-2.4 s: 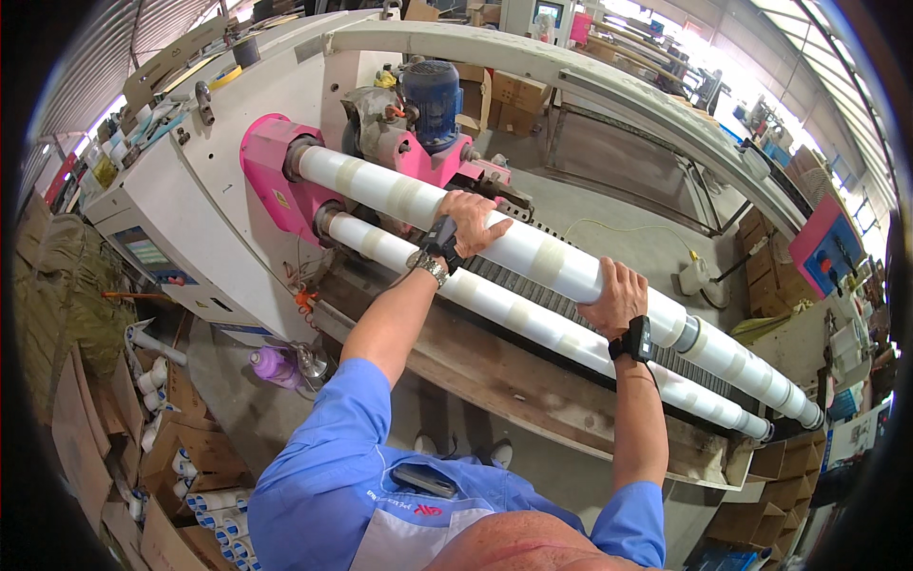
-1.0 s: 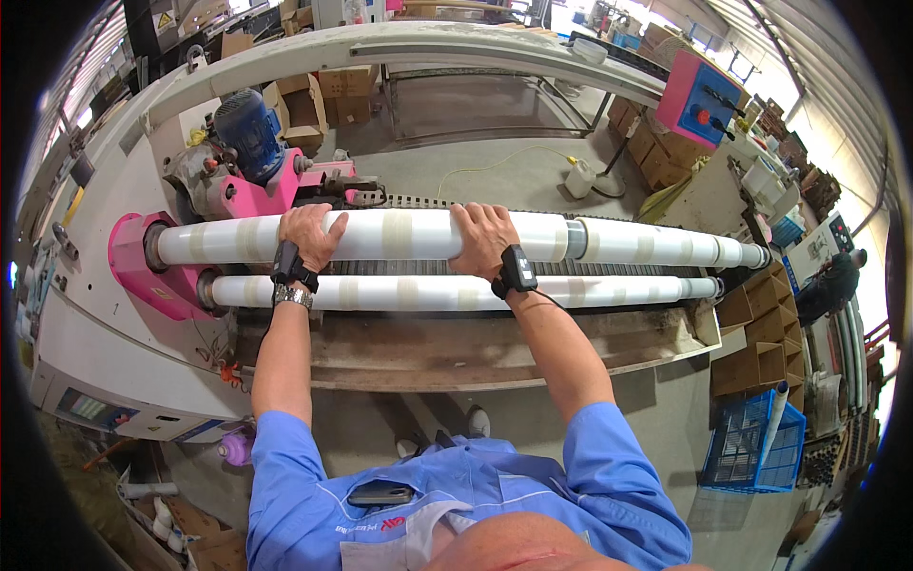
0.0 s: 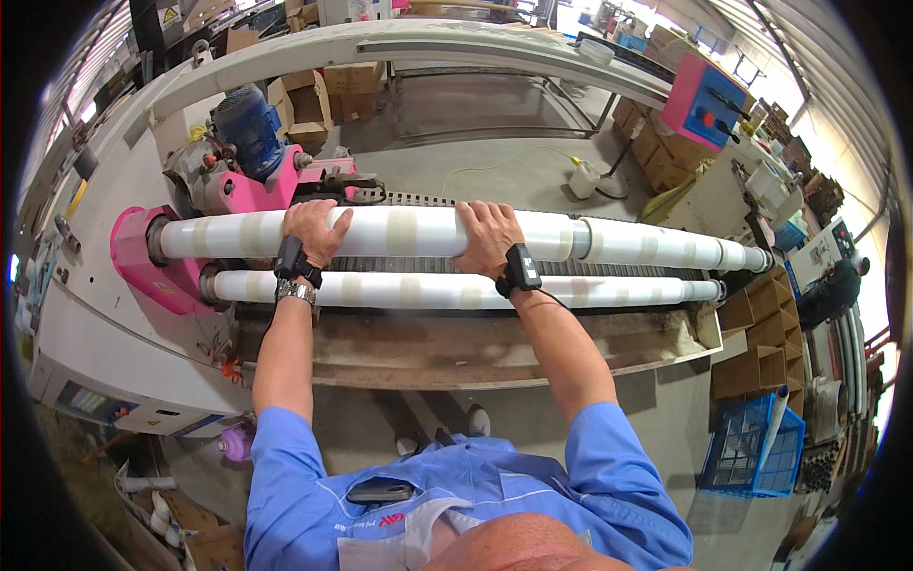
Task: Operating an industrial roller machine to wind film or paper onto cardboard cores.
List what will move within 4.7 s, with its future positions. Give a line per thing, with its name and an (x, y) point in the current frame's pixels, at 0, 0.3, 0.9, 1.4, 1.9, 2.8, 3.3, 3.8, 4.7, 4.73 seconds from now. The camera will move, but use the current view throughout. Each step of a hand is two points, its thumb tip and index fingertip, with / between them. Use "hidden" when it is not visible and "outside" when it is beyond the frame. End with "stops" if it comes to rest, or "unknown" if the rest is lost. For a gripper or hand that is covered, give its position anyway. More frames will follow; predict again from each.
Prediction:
long white sliced film roll: (368, 231) (361, 231) (340, 231) (317, 243) (321, 243) (316, 238) (361, 235) (466, 227) stops
long white sliced film roll: (668, 247) (668, 247) (668, 247) (668, 247) (668, 247) (668, 247) (668, 247) (668, 247) (692, 253) (696, 253)
left hand: (353, 214)/(333, 206) (354, 215)/(333, 207) (355, 213)/(336, 208) (360, 212)/(339, 210) (362, 212)/(340, 209) (365, 216)/(342, 210) (336, 220)/(322, 204) (334, 268)/(304, 252) (444, 233)/(429, 227) (452, 232)/(435, 227)
right hand: (466, 249)/(462, 208) (466, 247)/(462, 210) (464, 249)/(461, 206) (468, 248)/(466, 203) (470, 247)/(467, 201) (476, 245)/(469, 201) (447, 256)/(448, 207) (492, 388)/(491, 365) (620, 461)/(618, 469) (630, 448)/(630, 457)

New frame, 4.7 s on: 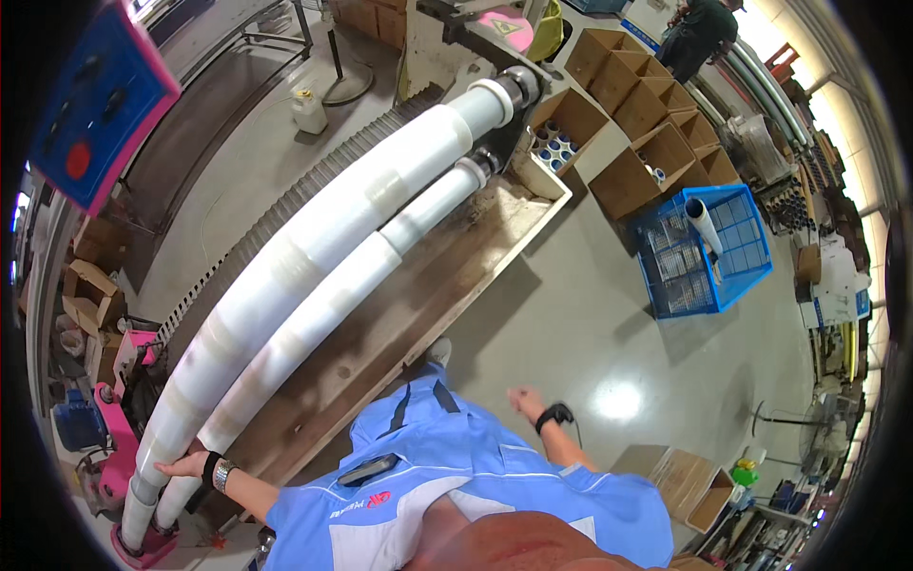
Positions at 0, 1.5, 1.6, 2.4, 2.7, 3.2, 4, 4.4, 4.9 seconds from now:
long white sliced film roll: (292, 263) (501, 105) (504, 108) (604, 147) hidden hidden hidden hidden hidden
long white sliced film roll: (297, 340) (297, 340) (297, 340) (297, 340) (297, 340) (297, 340) (315, 317) (362, 290) (395, 272)
left hand: (154, 461)/(155, 440) (281, 286)/(277, 270) (308, 254)/(300, 239) (629, 132)/(622, 131) (642, 98)/(632, 87) (507, 329)/(507, 334) (279, 449)/(291, 454) (241, 442)/(243, 439) (283, 417)/(284, 407)
right hand: (508, 394)/(514, 403) (614, 56)/(599, 57) (621, 55)/(609, 56) (661, 171)/(674, 170) (667, 159)/(672, 163) (597, 24)/(574, 34) (480, 147)/(468, 162) (493, 149)/(482, 161) (489, 166)/(479, 174)

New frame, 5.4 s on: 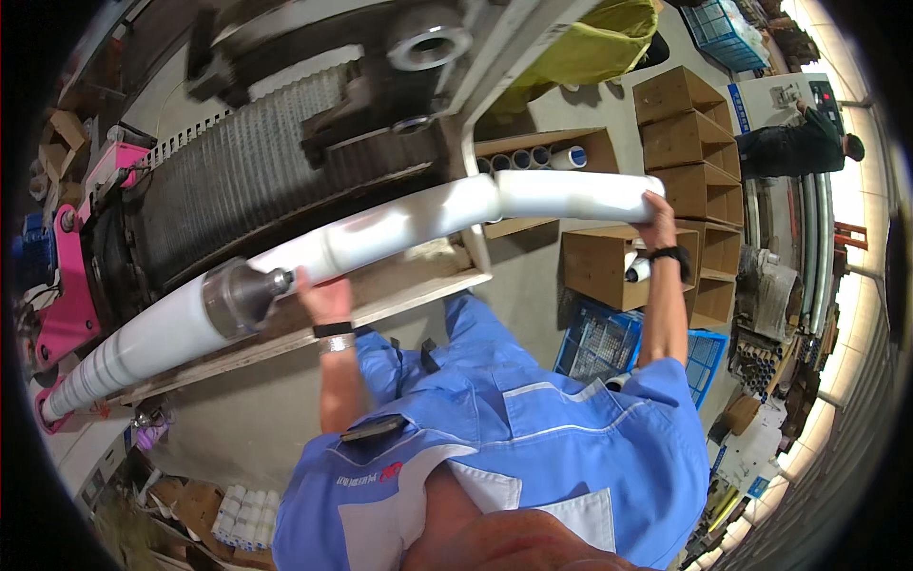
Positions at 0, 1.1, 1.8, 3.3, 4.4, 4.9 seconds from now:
long white sliced film roll: (464, 204) (493, 221) (520, 213) hidden hidden hidden
left hand: (307, 267)/(310, 252) (462, 273)/(458, 261) (467, 262)/(465, 260) (373, 447)/(378, 444) (236, 448)/(238, 445) (101, 423)/(103, 410)
right hand: (641, 193)/(635, 188) (556, 331)/(554, 333) (559, 343)/(557, 344) (334, 363)/(341, 357) unknown

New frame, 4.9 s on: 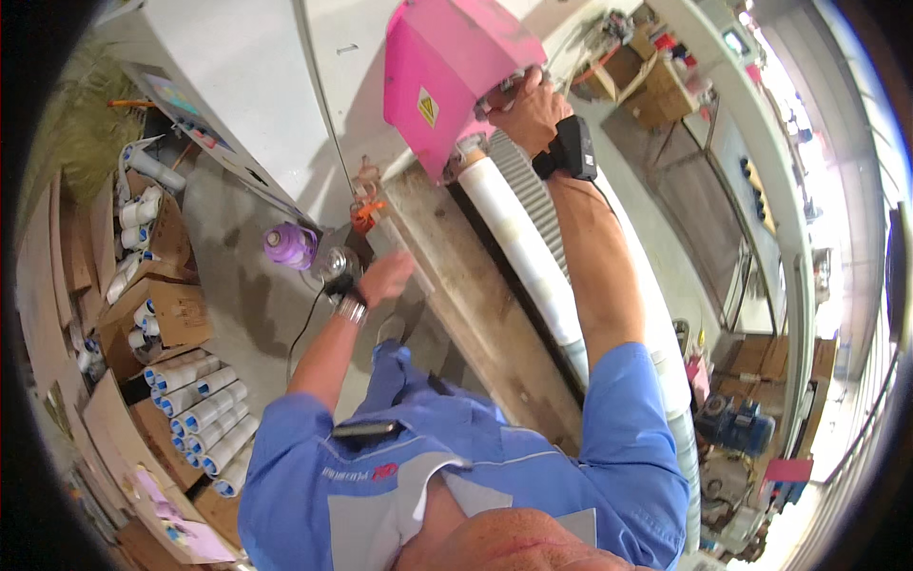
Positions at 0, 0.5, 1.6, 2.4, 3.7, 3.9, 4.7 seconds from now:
long white sliced film roll: (628, 243) (698, 457) (696, 525) hidden hidden hidden hidden
long white sliced film roll: (525, 250) (495, 271) (620, 452) (616, 481) hidden hidden hidden
left hand: (406, 269)/(414, 260) (476, 206)/(483, 188) (628, 443)/(627, 440) (641, 464)/(637, 455) (684, 544)/(678, 539) (628, 560)/(622, 556) outside
right hand: (496, 115)/(533, 89) (651, 421)/(684, 396) (687, 499)/(700, 500) (660, 536)/(660, 526) outside outside outside

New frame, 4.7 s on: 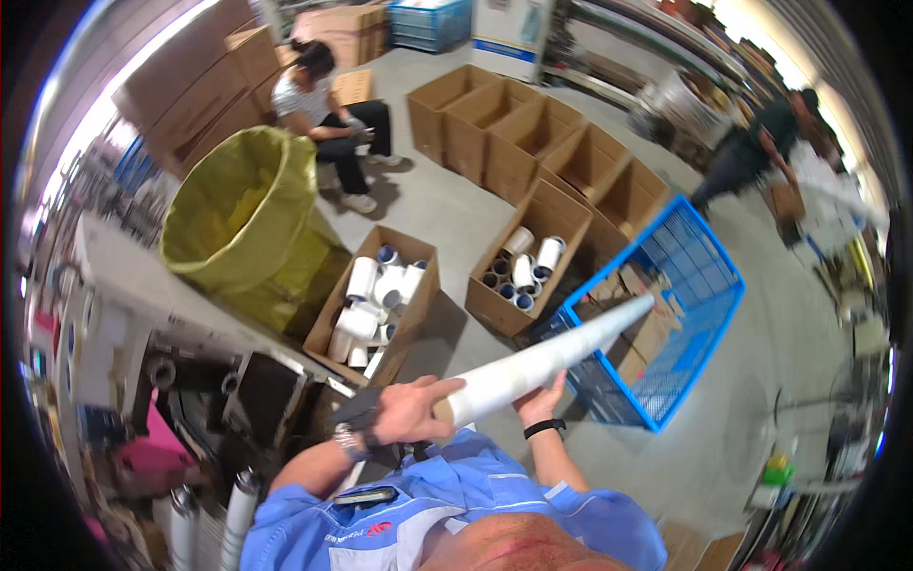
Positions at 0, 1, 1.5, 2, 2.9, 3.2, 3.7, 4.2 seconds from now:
long white film roll on cardboard core: (542, 360) (382, 372) (322, 364) (311, 405) (249, 568) (239, 559) stops
long white film roll on cardboard core: hidden hidden hidden (494, 371) (494, 371) (598, 441) (629, 401) (586, 366)
left hand: (450, 431)/(457, 386) (263, 469)/(274, 450) (264, 478)/(275, 462) (247, 533)/(250, 525) (228, 561)/(242, 557) (260, 542)/(278, 542) (352, 421)/(355, 420) (484, 412)/(478, 372)
right hand: (566, 370)/(534, 359) (495, 261)/(487, 261) (369, 251)/(373, 257) (296, 424)/(298, 425) (372, 446)/(388, 434) (587, 437)/(613, 433) (593, 428)/(581, 429) (508, 392)/(480, 379)

